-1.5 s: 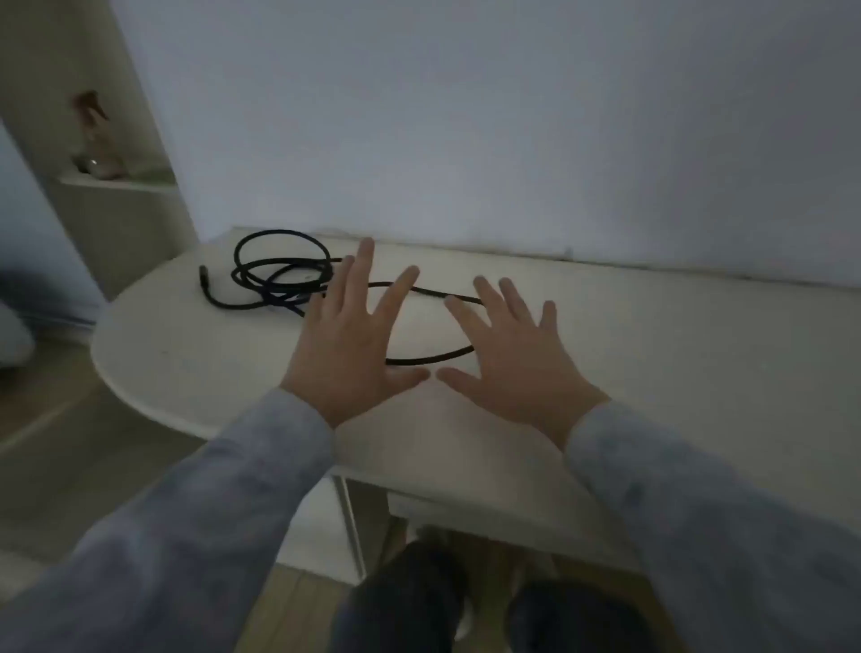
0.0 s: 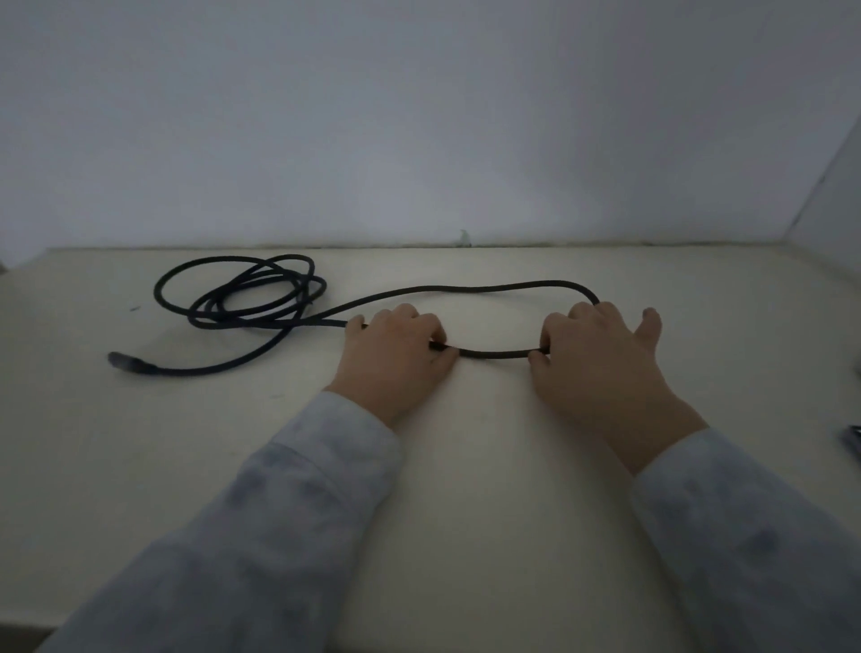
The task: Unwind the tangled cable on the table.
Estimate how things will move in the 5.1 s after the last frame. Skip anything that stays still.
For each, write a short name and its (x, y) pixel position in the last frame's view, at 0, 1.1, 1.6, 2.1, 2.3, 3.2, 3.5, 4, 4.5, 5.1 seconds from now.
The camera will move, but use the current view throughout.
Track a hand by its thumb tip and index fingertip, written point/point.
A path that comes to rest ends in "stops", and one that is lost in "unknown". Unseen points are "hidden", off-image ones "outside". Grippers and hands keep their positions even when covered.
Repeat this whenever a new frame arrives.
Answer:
black cable with metal plugs: (352, 318) (451, 309) (465, 291) (459, 304) (460, 290) (448, 316) (447, 313) (428, 326) (438, 307) (452, 300)
left hand: (454, 341)/(442, 336) (440, 312)/(441, 308) (444, 297)/(449, 289) (456, 312)/(449, 314) (432, 311)/(408, 286) (356, 296)/(358, 285) (376, 287)/(377, 284) (379, 287)/(370, 261) (431, 320)/(415, 346) (418, 296)/(440, 293)
right hand: (538, 343)/(550, 346) (525, 310)/(510, 302) (517, 300)/(498, 289) (464, 308)/(463, 302) (509, 284)/(514, 290) (499, 339)/(493, 328) (445, 344)/(467, 337) (473, 300)/(468, 302) (515, 256)/(504, 246) (537, 275)/(530, 241)

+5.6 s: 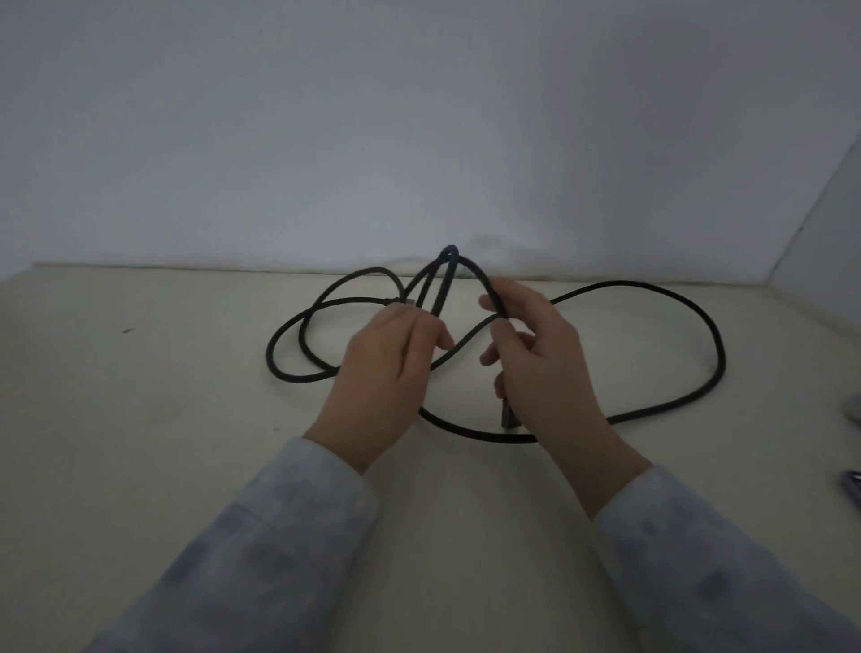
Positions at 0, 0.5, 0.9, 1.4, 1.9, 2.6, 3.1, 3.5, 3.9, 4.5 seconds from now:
black cable with metal plugs: (465, 339) (476, 329) (474, 379) (467, 373) (464, 361) (470, 379) (446, 349) (456, 346) (499, 338) (508, 325)
left hand: (422, 319)/(445, 342) (457, 341)/(471, 351) (433, 314)/(457, 327) (377, 293)/(391, 280) (363, 303)/(381, 306) (347, 301)/(368, 316) (386, 291)/(394, 326) (397, 297)/(417, 336) (463, 365)/(493, 345) (453, 328)/(450, 326)
right hand: (503, 320)/(491, 282) (489, 330)/(470, 292) (482, 325)/(471, 295) (516, 321)/(518, 303) (496, 317)/(507, 264) (546, 306)/(547, 259) (510, 333)/(542, 285) (443, 386)/(462, 325) (470, 356)/(468, 368) (475, 318)/(454, 315)

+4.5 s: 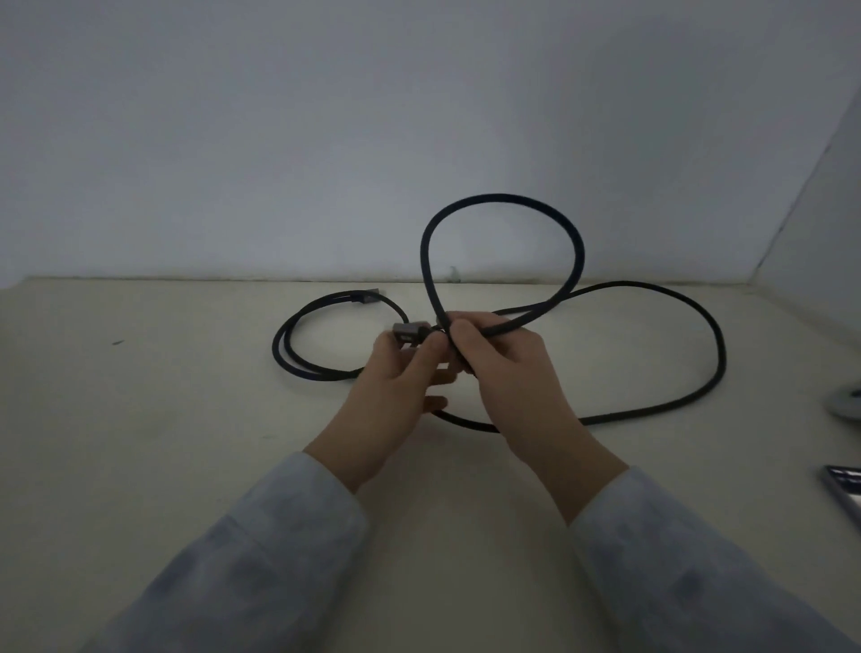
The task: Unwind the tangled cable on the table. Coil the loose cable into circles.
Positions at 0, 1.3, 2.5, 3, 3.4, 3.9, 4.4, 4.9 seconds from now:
black cable with metal plugs: (491, 330) (535, 313) (539, 303) (526, 263) (528, 265) (542, 255) (539, 268) (526, 275)
left hand: (438, 334)/(435, 332) (543, 192)/(539, 224) (517, 106)/(533, 176) (460, 102)/(505, 154) (489, 98)/(525, 153) (511, 103)/(543, 165) (515, 216)/(509, 180) (505, 225)/(510, 178)
right hand: (458, 324)/(438, 322) (552, 127)/(524, 133) (634, 111)/(615, 200) (634, 147)/(582, 193) (573, 197)/(549, 227) (596, 176)/(575, 213) (624, 131)/(606, 197) (602, 154)/(583, 210)

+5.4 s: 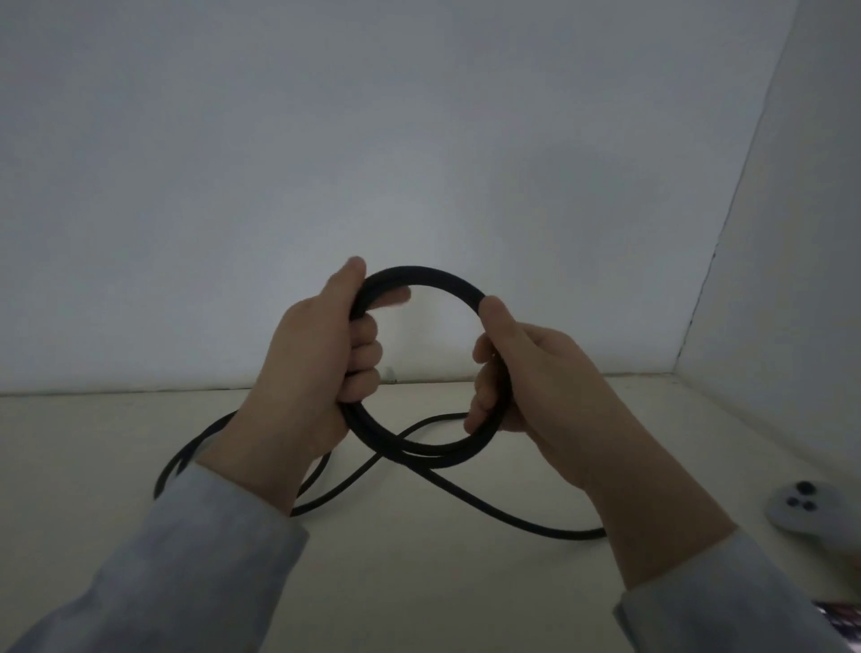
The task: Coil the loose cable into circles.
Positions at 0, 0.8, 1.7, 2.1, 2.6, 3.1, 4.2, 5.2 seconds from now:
black cable with metal plugs: (417, 451) (462, 403) (429, 450) (429, 474) (445, 491) (460, 407) (490, 344) (503, 335)
left hand: (359, 260)/(406, 297) (394, 266)/(443, 334) (390, 240)/(417, 324) (458, 281)/(456, 356) (462, 287)/(451, 356) (441, 291)/(462, 298) (398, 288)/(436, 303) (452, 419)/(453, 305)
right hand: (483, 299)/(467, 360) (592, 258)/(564, 315) (530, 273)/(489, 328) (481, 298)/(463, 338) (473, 307)/(502, 377) (582, 244)/(593, 314) (667, 248)/(643, 310) (688, 258)/(653, 317)

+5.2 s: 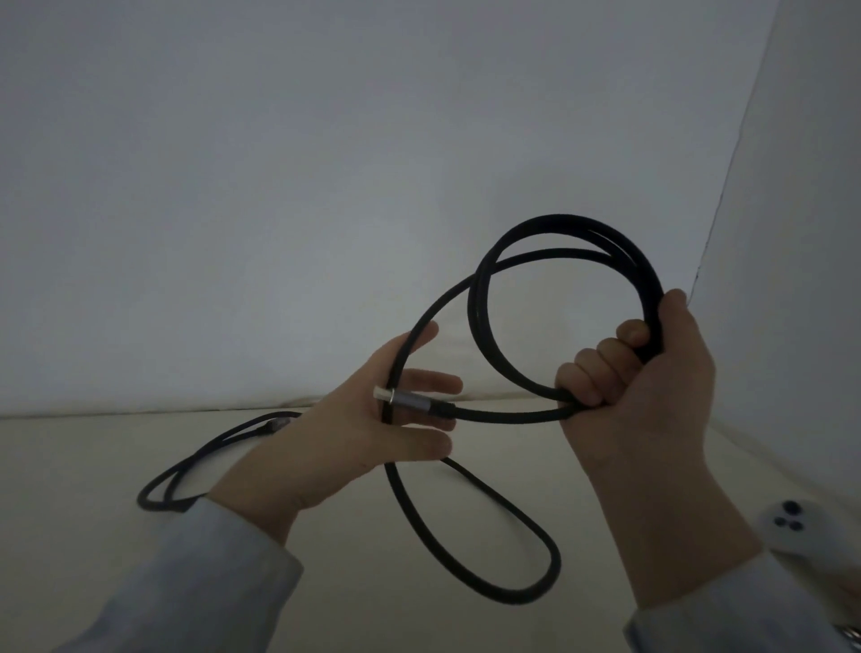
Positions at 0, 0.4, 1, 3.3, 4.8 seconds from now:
black cable with metal plugs: (495, 361) (465, 375) (437, 425) (423, 528) (419, 454)
left hand: (445, 444)/(446, 331) (438, 339)/(431, 305) (429, 325)/(419, 328) (346, 230)/(429, 298) (388, 308)/(410, 368)
right hand: (670, 287)/(639, 345) (629, 287)/(605, 347) (566, 286)/(570, 352) (400, 433)/(368, 375) (482, 349)/(506, 325)

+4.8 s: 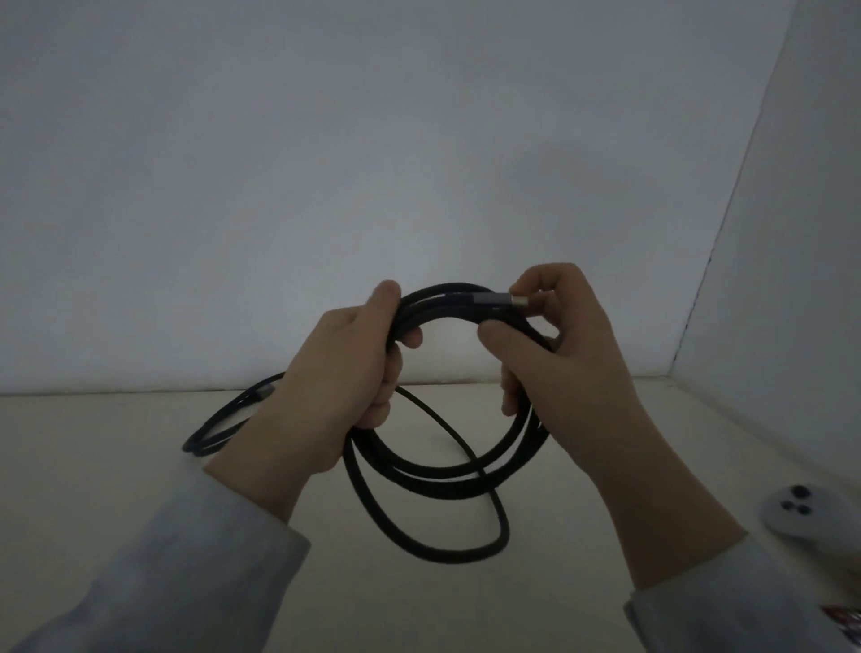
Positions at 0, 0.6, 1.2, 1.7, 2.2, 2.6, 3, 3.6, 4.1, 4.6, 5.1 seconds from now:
black cable with metal plugs: (424, 431) (425, 455) (437, 411) (439, 391) (441, 383) (444, 371) (438, 378) (435, 422) (440, 440) (460, 382) (473, 366)
left hand: (392, 283)/(415, 345) (449, 313)/(458, 386) (451, 302)/(455, 317) (378, 255)/(446, 324) (390, 290)/(426, 312) (397, 257)/(477, 294) (369, 255)/(417, 319) (441, 297)/(433, 373) (477, 325)/(444, 405) (467, 317)/(474, 362) (448, 424)/(473, 377)
right hand: (489, 326)/(514, 300) (457, 365)/(452, 367) (501, 317)/(492, 331) (493, 317)/(488, 335) (524, 314)/(518, 321) (532, 319)/(521, 325) (488, 338)/(479, 354) (475, 344)/(473, 352) (465, 364)/(446, 376) (561, 304)/(554, 307) (581, 319)/(574, 323)

